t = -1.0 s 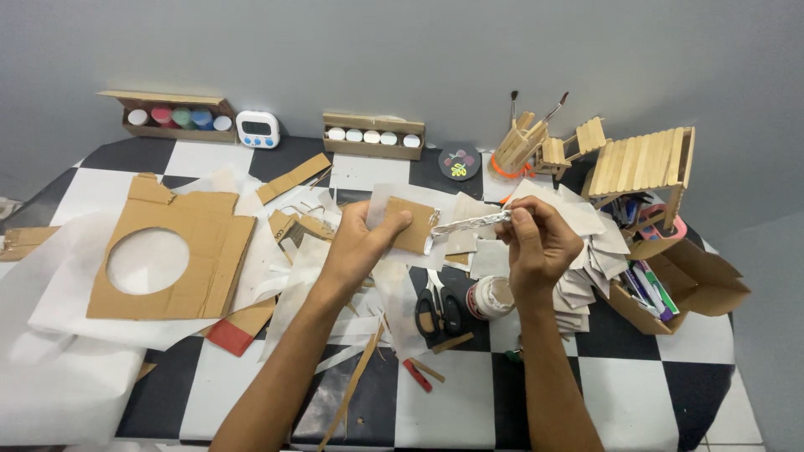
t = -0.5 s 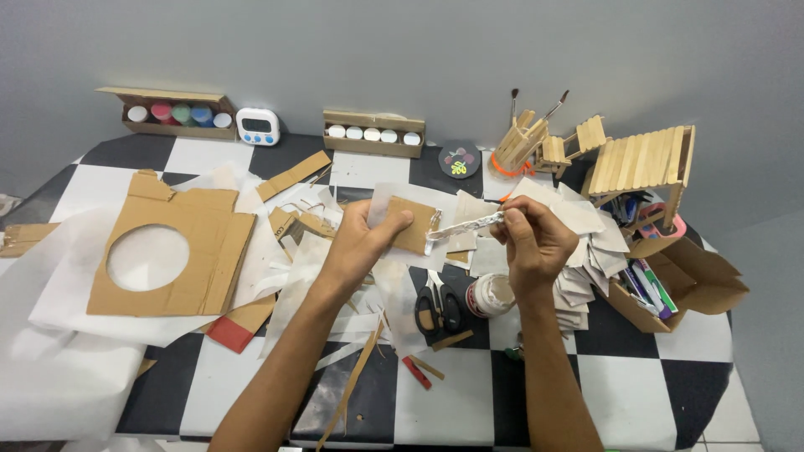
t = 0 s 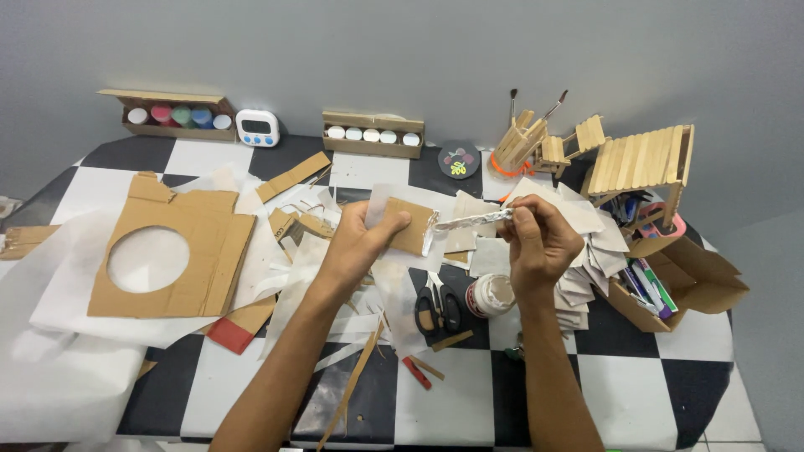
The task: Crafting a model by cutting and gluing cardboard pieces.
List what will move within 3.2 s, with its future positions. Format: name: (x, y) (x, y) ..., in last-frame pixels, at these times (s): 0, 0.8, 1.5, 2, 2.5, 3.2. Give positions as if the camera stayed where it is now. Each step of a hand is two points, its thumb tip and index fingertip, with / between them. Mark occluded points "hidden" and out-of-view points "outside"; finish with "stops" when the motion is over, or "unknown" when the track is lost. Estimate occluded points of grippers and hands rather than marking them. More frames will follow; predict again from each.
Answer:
small cardboard square with white paper backing: (408, 226) (408, 230) (405, 229) (413, 236) (457, 313) (484, 325)
glue-coated applicator stick: (474, 220) (480, 213) (460, 241) (506, 199) (545, 282) hidden
left hand: (415, 215)/(406, 229) (415, 218)/(407, 229) (409, 220)/(401, 232) (419, 223)/(411, 235) (461, 321)/(457, 320) (485, 326)/(503, 338)
right hand: (519, 208)/(515, 204) (528, 206)/(523, 202) (499, 225)/(497, 224) (556, 195)/(551, 189) (571, 267)/(569, 272) (520, 282)/(520, 281)

